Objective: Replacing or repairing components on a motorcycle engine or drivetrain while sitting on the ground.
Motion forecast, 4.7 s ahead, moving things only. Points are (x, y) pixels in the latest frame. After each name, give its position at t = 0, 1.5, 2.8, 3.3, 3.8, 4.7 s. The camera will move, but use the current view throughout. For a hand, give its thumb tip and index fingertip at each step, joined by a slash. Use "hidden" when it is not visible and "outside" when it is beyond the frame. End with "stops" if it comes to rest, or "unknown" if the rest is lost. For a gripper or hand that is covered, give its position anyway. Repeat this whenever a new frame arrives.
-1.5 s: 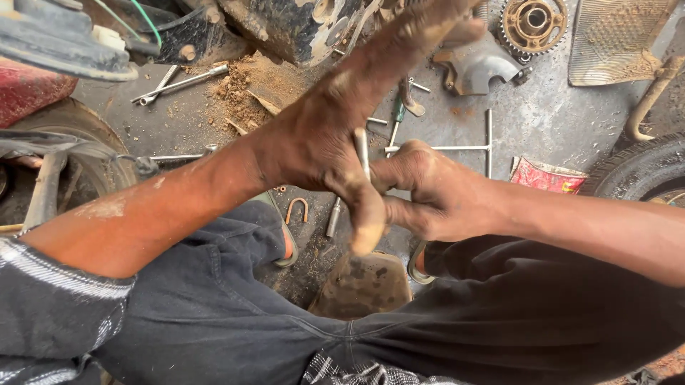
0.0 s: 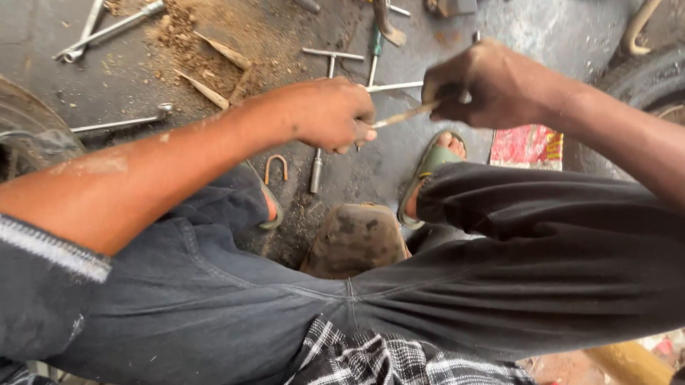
long metal bolt: (405, 114) (314, 96) (238, 105) (238, 105) (238, 105) hidden
left hand: (372, 136)/(363, 126) (302, 114)/(295, 112) (243, 130)/(238, 129) (231, 127)/(223, 118) (245, 112)/(235, 108) (338, 53)/(337, 52)
right hand: (435, 112)/(435, 107) (422, 78)/(410, 51) (361, 71)/(352, 52) (373, 64)/(370, 48) (369, 63)/(374, 52) (337, 17)/(333, 41)

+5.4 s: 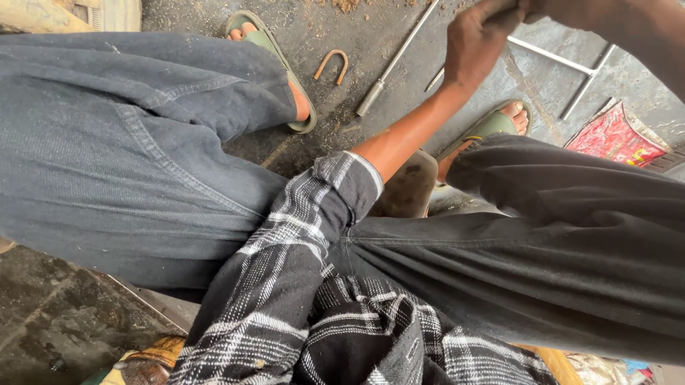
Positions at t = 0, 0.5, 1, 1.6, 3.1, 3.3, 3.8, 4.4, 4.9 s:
long metal bolt: hidden hidden hidden outside outside outside (330, 25) (291, 50) (286, 61)
rusty U-bolt: (333, 64) (333, 64) (351, 67) (468, 10) outside outside hidden hidden hidden
left hand: (518, 13)/(524, 0) (365, 54)/(362, 34) (348, 69)/(335, 53) outside outside outside (321, 25)/(316, 32) (292, 46)/(280, 42) (285, 57)/(284, 54)
right hand: (519, 12)/(526, 15) outside unknown

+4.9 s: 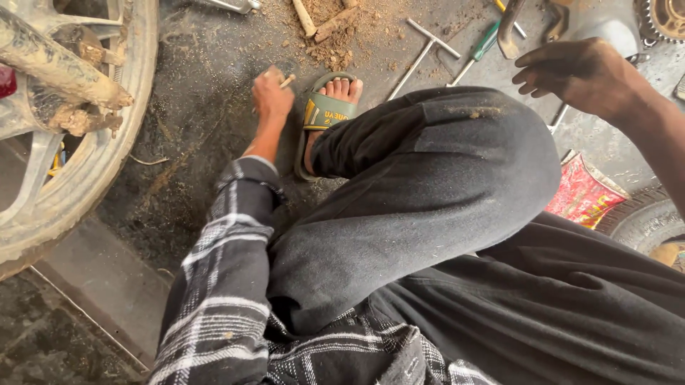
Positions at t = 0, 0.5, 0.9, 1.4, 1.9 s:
long metal bolt: (281, 86) (242, 109) (247, 125) hidden hidden
left hand: (281, 82)/(280, 79) (247, 113)/(241, 108) (278, 142)/(273, 135) (308, 186)/(308, 180) (319, 212)/(320, 204)
right hand: (537, 84)/(520, 65) (542, 77)/(526, 63) (541, 83)/(529, 66) (559, 108)/(550, 90) (552, 129)/(546, 111)

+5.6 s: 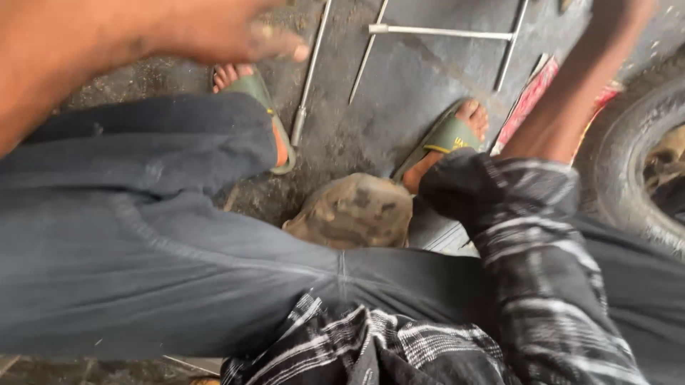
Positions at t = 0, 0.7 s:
left hand: (298, 54)/(281, 27) (335, 54)/(318, 36)

